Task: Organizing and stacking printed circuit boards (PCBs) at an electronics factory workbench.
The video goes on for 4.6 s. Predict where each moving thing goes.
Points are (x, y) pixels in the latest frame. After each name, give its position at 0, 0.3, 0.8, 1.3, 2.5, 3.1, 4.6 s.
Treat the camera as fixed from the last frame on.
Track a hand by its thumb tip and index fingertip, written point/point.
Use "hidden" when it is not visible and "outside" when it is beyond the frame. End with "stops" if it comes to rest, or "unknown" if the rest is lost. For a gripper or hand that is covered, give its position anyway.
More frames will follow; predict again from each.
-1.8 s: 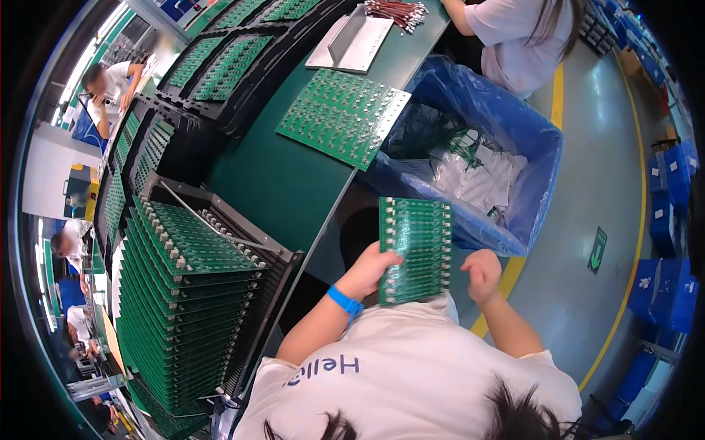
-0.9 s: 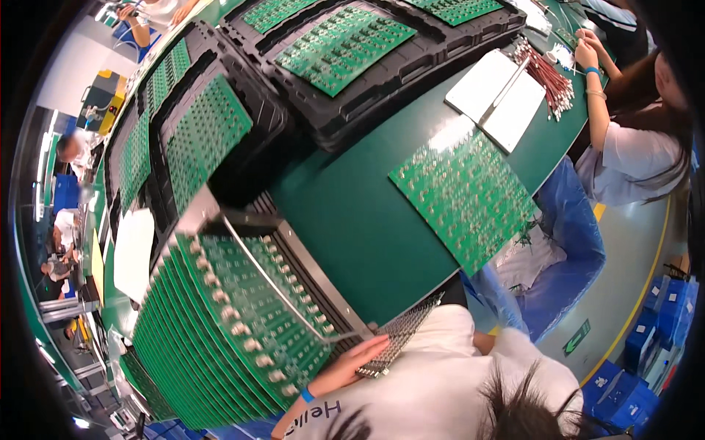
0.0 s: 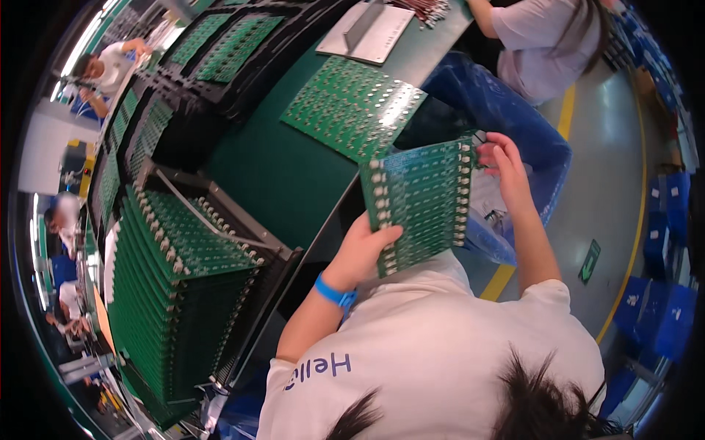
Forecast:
green PCB panel with white connectors: (423, 205) (435, 220) (428, 222) (431, 223) (429, 218) (428, 219) (439, 208)
left hand: (405, 228)/(409, 204) (427, 214)/(432, 202) (417, 173)/(416, 169) (422, 173)/(421, 169) (419, 167)/(420, 159) (414, 185)/(415, 179) (424, 181)/(423, 181)
right hand: (504, 142)/(493, 134) (485, 182)/(485, 176) (469, 195)/(468, 189) (481, 191)/(482, 187) (473, 212)/(474, 207) (477, 211)/(478, 204) (484, 207)/(486, 199)

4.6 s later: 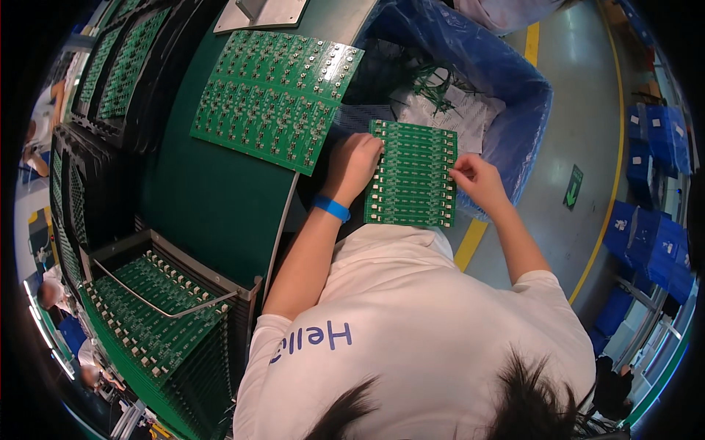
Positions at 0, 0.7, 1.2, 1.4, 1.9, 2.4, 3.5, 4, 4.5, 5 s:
green PCB panel with white connectors: (412, 175) (412, 171) (411, 173) (411, 174) (411, 173) (414, 168) (414, 169) (416, 168) (417, 166) (416, 161)
left hand: (388, 147)/(387, 147) (387, 155)/(387, 150) (385, 150)/(386, 142) (387, 150)/(390, 138) (386, 163)/(382, 161) (385, 161)/(384, 163) (390, 153)/(384, 156) (391, 171)/(387, 166) (389, 168)/(388, 167) (394, 179)/(390, 168)
right hand: (466, 164)/(467, 153) (472, 159)/(473, 156) (455, 191)/(458, 185) (457, 190)/(459, 182) (458, 202)/(458, 193) (468, 180)/(475, 172) (468, 201)/(468, 192) (471, 196)/(471, 189) (468, 212)/(471, 203) (475, 188)/(475, 178)

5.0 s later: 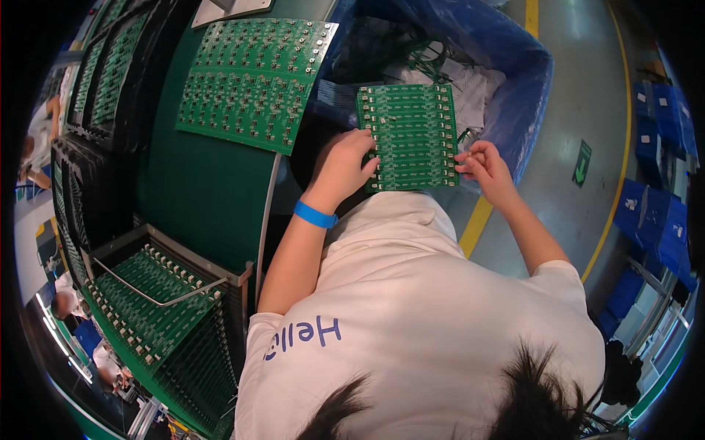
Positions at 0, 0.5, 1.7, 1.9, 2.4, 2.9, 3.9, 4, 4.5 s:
green PCB panel with white connectors: (408, 136) (409, 135) (407, 137) (407, 137) (410, 139) (411, 138) (500, 3) outside outside
left hand: (385, 156)/(380, 145) (383, 149)/(381, 145) (379, 170)/(377, 164) (380, 169)/(380, 163) (386, 162)/(383, 155) (394, 148)/(385, 131) (336, 232)/(338, 210) (326, 232)/(326, 211) (311, 192)/(280, 163)
right hand: (471, 162)/(471, 151) (395, 191)/(396, 179) (388, 183)/(390, 174) (390, 179)/(389, 169) (448, 124)/(452, 129) (446, 119)/(443, 131) (461, 47)/(444, 24) (444, 17)/outside outside

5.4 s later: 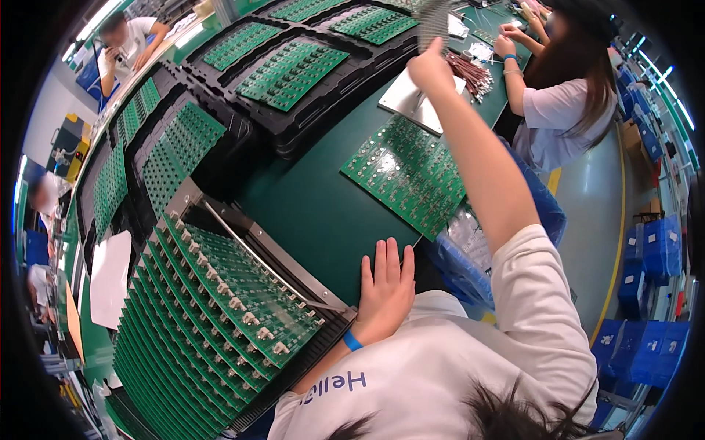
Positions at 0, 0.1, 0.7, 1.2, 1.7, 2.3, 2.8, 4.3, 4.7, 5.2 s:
green PCB panel with white connectors: (433, 22) (421, 26) (404, 28) (491, 42) (525, 138) (522, 138) (532, 145) (484, 190) (490, 70) (476, 58)
right hand: (425, 59)/(451, 39) (424, 64)/(446, 38) (419, 64)/(429, 37) (476, 61)/(480, 55) (517, 169)/(513, 162) (512, 171)/(506, 162) (526, 176)/(524, 166) (481, 238)/(468, 213) (472, 72)/(458, 71) (444, 69)/(444, 70)

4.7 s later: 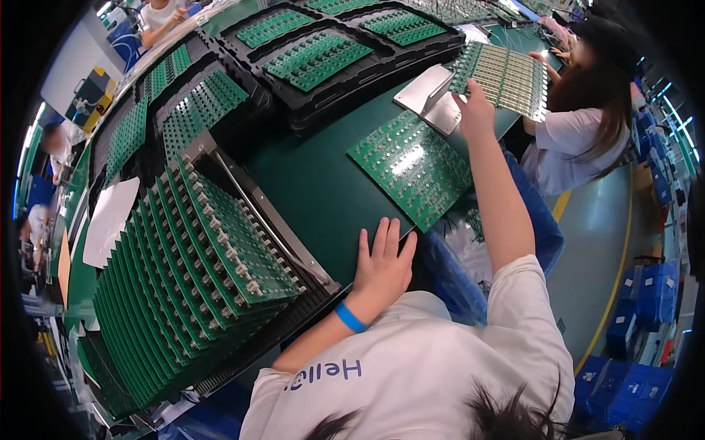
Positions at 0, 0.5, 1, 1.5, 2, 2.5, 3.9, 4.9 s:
green PCB panel with white connectors: (501, 79) (490, 66) (482, 60) (485, 92) (536, 136) (517, 95) (468, 271) (469, 95)
right hand: (484, 79)/(472, 77) (459, 72)/(459, 74) (458, 72)/(458, 72) (464, 82)/(458, 79) (521, 145)/(506, 134) (502, 100)/(482, 96) (427, 271)/(423, 238) (502, 137)/(496, 128)

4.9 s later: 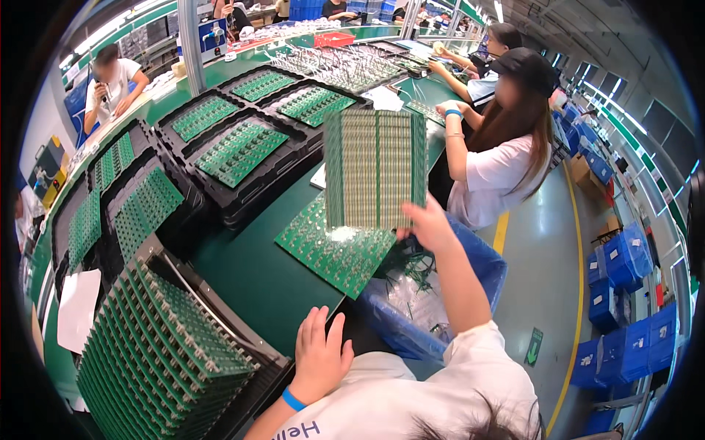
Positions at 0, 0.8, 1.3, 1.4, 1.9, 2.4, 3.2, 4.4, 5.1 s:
green PCB panel with white connectors: (376, 169) (397, 153) (376, 284) (370, 303) (292, 346) (268, 313) (192, 308) stops
left hand: (350, 338)/(343, 314) (346, 337)/(341, 305) (328, 385)/(331, 380) (316, 392)/(320, 389) (302, 401)/(298, 398) (301, 378)/(289, 375) (286, 367)/(278, 365) (284, 396)/(282, 391) (296, 388)/(295, 383)
right hand: (411, 200)/(405, 193) (431, 178)/(427, 160) (403, 349)/(432, 336) (406, 367)/(427, 354) (320, 393)/(301, 378) (281, 364)/(270, 350) (207, 316)/(193, 324) (244, 373)/(221, 372) (242, 361)/(241, 365)

